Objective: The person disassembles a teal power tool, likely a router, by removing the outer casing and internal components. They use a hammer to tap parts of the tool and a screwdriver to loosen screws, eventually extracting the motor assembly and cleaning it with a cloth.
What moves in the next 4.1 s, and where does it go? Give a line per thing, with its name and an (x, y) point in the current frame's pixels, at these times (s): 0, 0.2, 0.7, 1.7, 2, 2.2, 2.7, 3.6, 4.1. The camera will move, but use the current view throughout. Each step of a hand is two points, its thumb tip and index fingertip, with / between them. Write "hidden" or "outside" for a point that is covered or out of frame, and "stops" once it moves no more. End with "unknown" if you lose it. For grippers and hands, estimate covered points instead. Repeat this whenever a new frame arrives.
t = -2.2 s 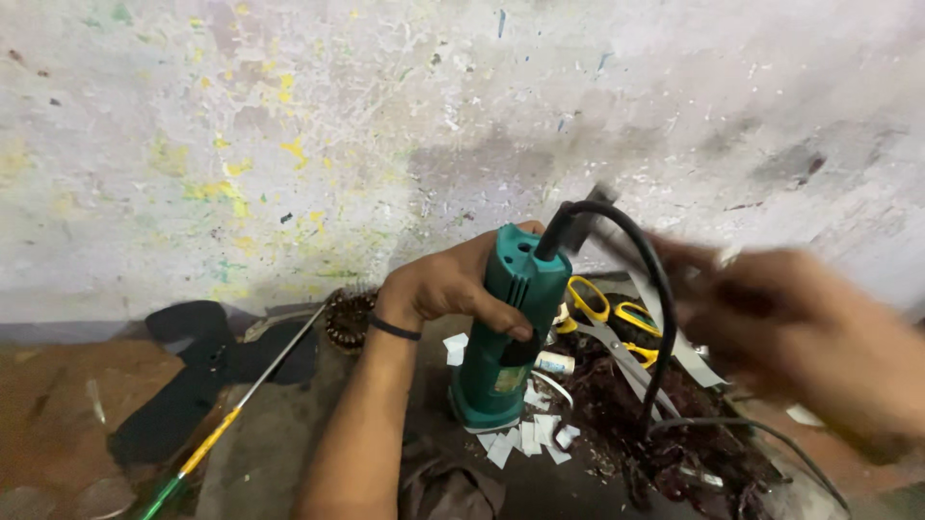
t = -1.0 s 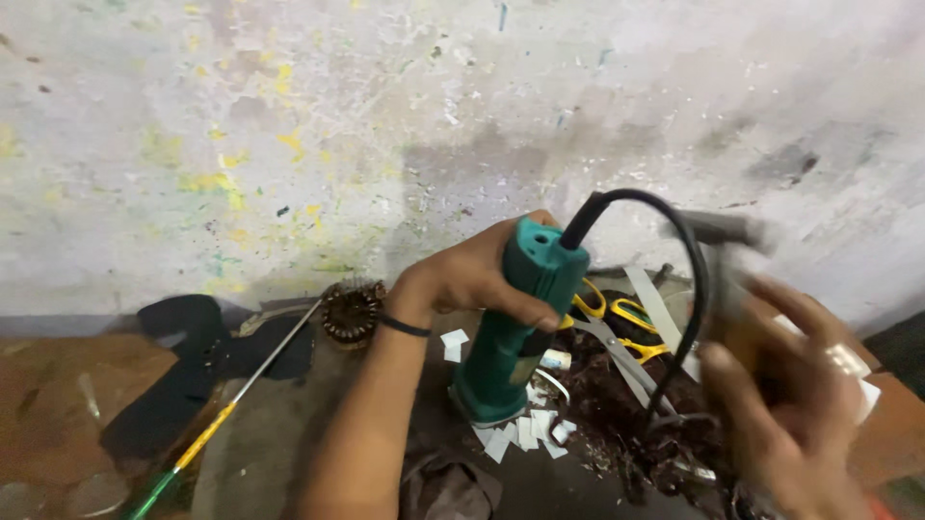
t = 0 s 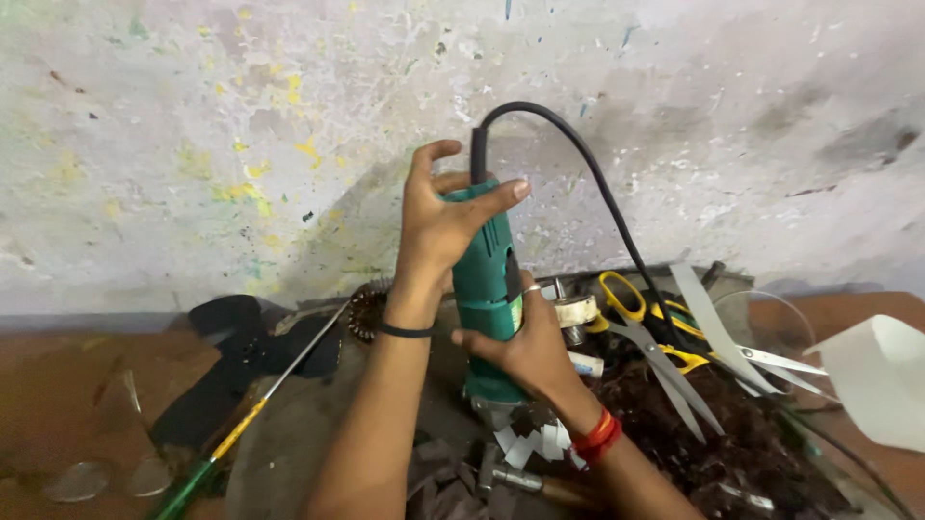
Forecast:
teal corded angle grinder: (488, 300) (496, 295) (514, 306) (511, 309) (507, 310) (500, 307) (512, 310) (503, 286) (527, 306)
left hand: (519, 192)/(461, 148) (521, 199)/(497, 159) (554, 241)/(534, 228) (546, 253)/(504, 188) (533, 264)/(525, 199) (508, 266)/(519, 192) (532, 226)/(503, 190) (480, 249)/(482, 230) (493, 237)/(508, 212)
right hand: (456, 342)/(498, 270) (464, 361)/(512, 290) (484, 362)/(521, 299) (478, 366)/(524, 311) (465, 366)/(519, 304) (466, 365)/(519, 299) (580, 216)/(539, 198) (563, 249)/(528, 232) (511, 223)/(541, 174)

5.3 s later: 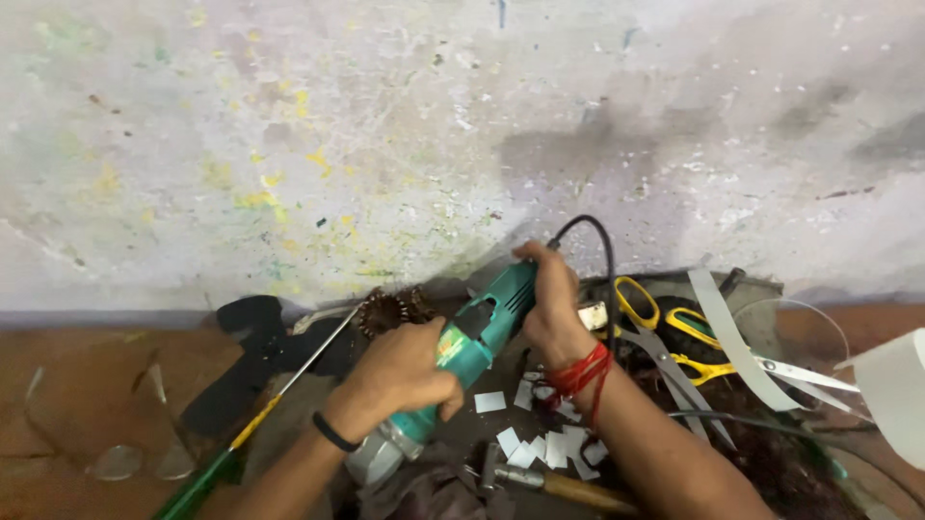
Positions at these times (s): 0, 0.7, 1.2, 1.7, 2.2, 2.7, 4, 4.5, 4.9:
teal corded angle grinder: (455, 354) (452, 369) (454, 369) (460, 379) (445, 375) (451, 363) (461, 403) stops
black metal wrench: hidden hidden hidden (308, 429) (284, 421) stops
left hand: (443, 409)/(438, 356) (443, 411)/(441, 369) (447, 411)/(453, 349) (439, 408)/(457, 347) (437, 419)/(450, 333) (421, 411)/(439, 303) (463, 440)/(454, 359) (478, 442)/(461, 352) (468, 424)/(461, 367)
right hand: (524, 245)/(525, 252) outside outside (321, 451)/(299, 409) (574, 289)/(565, 284) (530, 315)/(550, 273) (525, 425)/(506, 354) (524, 412)/(506, 355) (544, 384)/(520, 363)

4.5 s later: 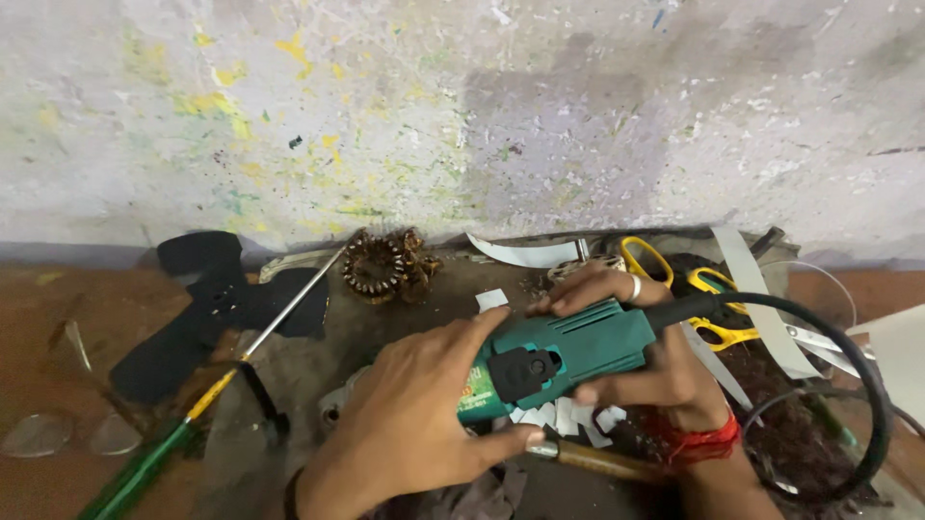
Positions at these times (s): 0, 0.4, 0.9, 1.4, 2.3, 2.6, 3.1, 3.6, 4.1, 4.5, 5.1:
teal corded angle grinder: (494, 376) (500, 379) (493, 373) (493, 360) (478, 338) (477, 333) (485, 340) (481, 345) (474, 353) (462, 353) (465, 364)
left hand: (526, 429)/(500, 310) (517, 408)/(497, 329) (517, 397)/(485, 339) (515, 371)/(478, 325) (494, 380)/(461, 305) (504, 360)/(454, 298) (505, 352)/(466, 284) (516, 358)/(486, 282) (537, 390)/(500, 279) (515, 376)/(476, 284) (518, 398)/(491, 300)
right hand: (588, 393)/(565, 318) (617, 358)/(579, 328) (631, 303)/(584, 299) (638, 265)/(598, 254) (498, 346)/(503, 302) (575, 285)/(526, 274) (633, 260)/(545, 243) (635, 270)/(542, 261) (628, 279)/(533, 268) (649, 284)/(595, 248) (698, 254)/(671, 261)

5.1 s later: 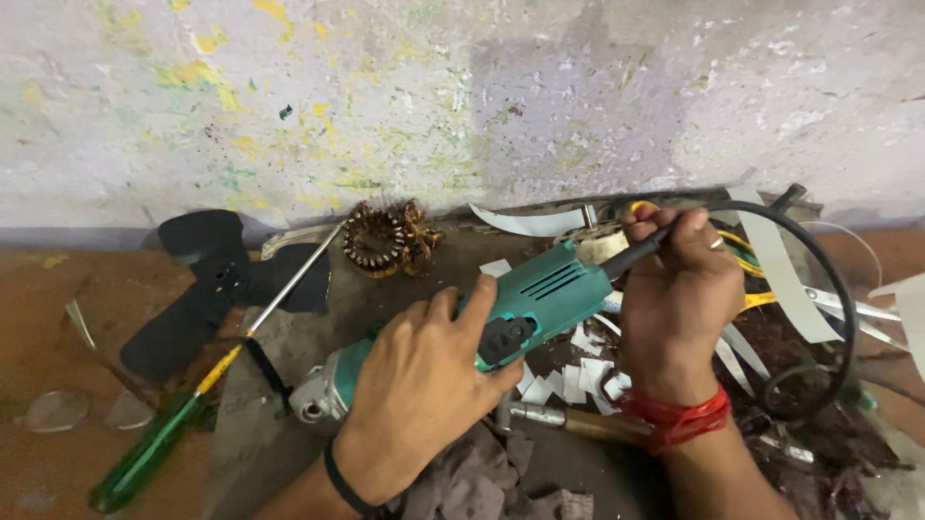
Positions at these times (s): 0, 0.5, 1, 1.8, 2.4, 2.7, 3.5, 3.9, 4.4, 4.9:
teal corded angle grinder: (462, 335) (467, 347) (472, 322) (457, 308) (446, 328) (448, 333) (439, 341) (427, 339) (417, 340) (420, 346)
wooden-handled hammer: (572, 420) (572, 420) (572, 420) (572, 420) (639, 433) (629, 431) (592, 438) (578, 446) (623, 444) (610, 452)
left hand: (517, 369)/(486, 269) (520, 383)/(493, 292) (527, 367)/(519, 258) (521, 359)/(497, 286) (507, 348)/(488, 314) (508, 351)/(488, 316) (505, 364)/(495, 309) (495, 352)/(482, 300) (486, 356)/(468, 313) (485, 357)/(473, 313)
right hand: (707, 212)/(678, 221) (667, 221)/(612, 217) (626, 229)/(609, 256) (566, 371)/(585, 329) (663, 433)/(641, 414) (655, 444)/(612, 443) (590, 467)/(588, 455) (570, 482)/(572, 467) (612, 469)/(594, 449) (595, 474)/(591, 454)

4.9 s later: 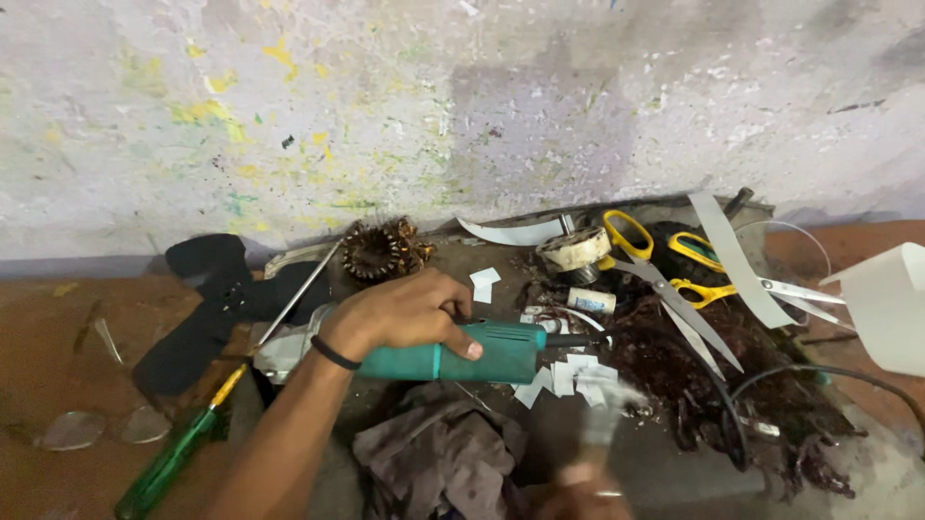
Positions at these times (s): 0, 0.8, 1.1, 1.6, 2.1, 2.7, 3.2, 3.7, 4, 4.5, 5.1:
teal corded angle grinder: (412, 351) (443, 307) (481, 307) (466, 274) (464, 274) (465, 278) (466, 276) (458, 277) (455, 279) (447, 275) (465, 282)
wooden-handled hammer: (593, 445) (603, 439) (596, 436) (646, 370) (653, 371) (644, 363) (620, 353) (640, 373) (765, 387) (619, 363) (629, 445)
left hand: (471, 357)/(458, 320) (470, 349)/(470, 257) (504, 356)/(492, 252) (499, 305)/(462, 222) (492, 307)/(458, 224) (508, 318)/(479, 222) (494, 309)/(470, 221) (512, 311)/(455, 225) (507, 310)/(455, 227) (501, 301)/(449, 222) (518, 311)/(469, 231)
right hand: (580, 465)/(576, 448) (563, 465)/(584, 427) (567, 469)/(581, 428) (654, 415)/(684, 341) (658, 415)/(681, 337) (647, 407)/(657, 334) (618, 396)/(634, 318) (670, 425)/(683, 343) (656, 407)/(667, 324) (636, 409)/(648, 329) (605, 459)/(594, 395)

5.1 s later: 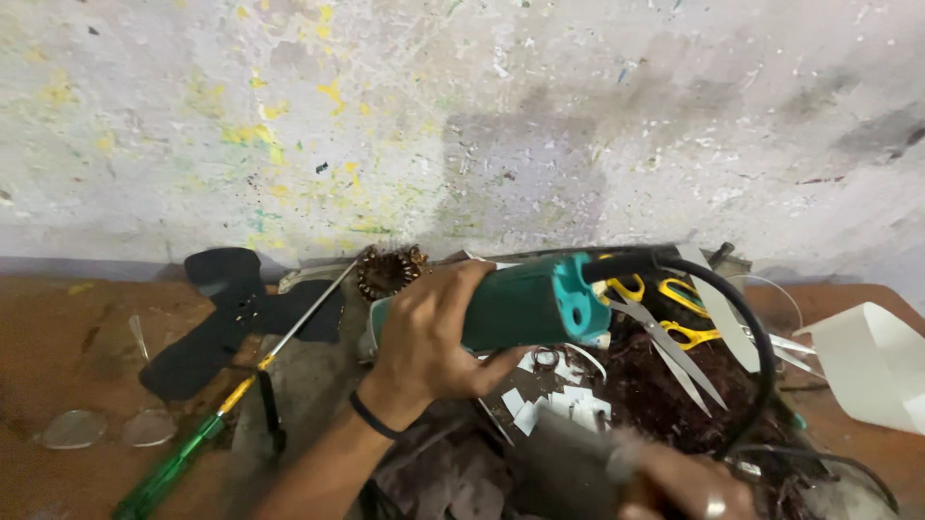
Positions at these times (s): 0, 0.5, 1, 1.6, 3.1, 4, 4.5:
teal corded angle grinder: (484, 311) (484, 319) (480, 321) (457, 339) (450, 345) (450, 338) (448, 330)
wooden-handled hammer: (624, 469) (537, 482) stops
left hand: (531, 340)/(490, 265) (521, 353)/(509, 276) (456, 355)/(466, 290) (427, 362)/(433, 333) (444, 368)/(475, 308) (506, 366)/(488, 279) (495, 354)/(484, 275)
right hand: (601, 483)/(592, 422) (600, 314)/(608, 298) (590, 289)/(556, 301) (505, 408)/(530, 402) (565, 454)/(556, 449) (557, 315)/(553, 309) (573, 314)/(572, 308)

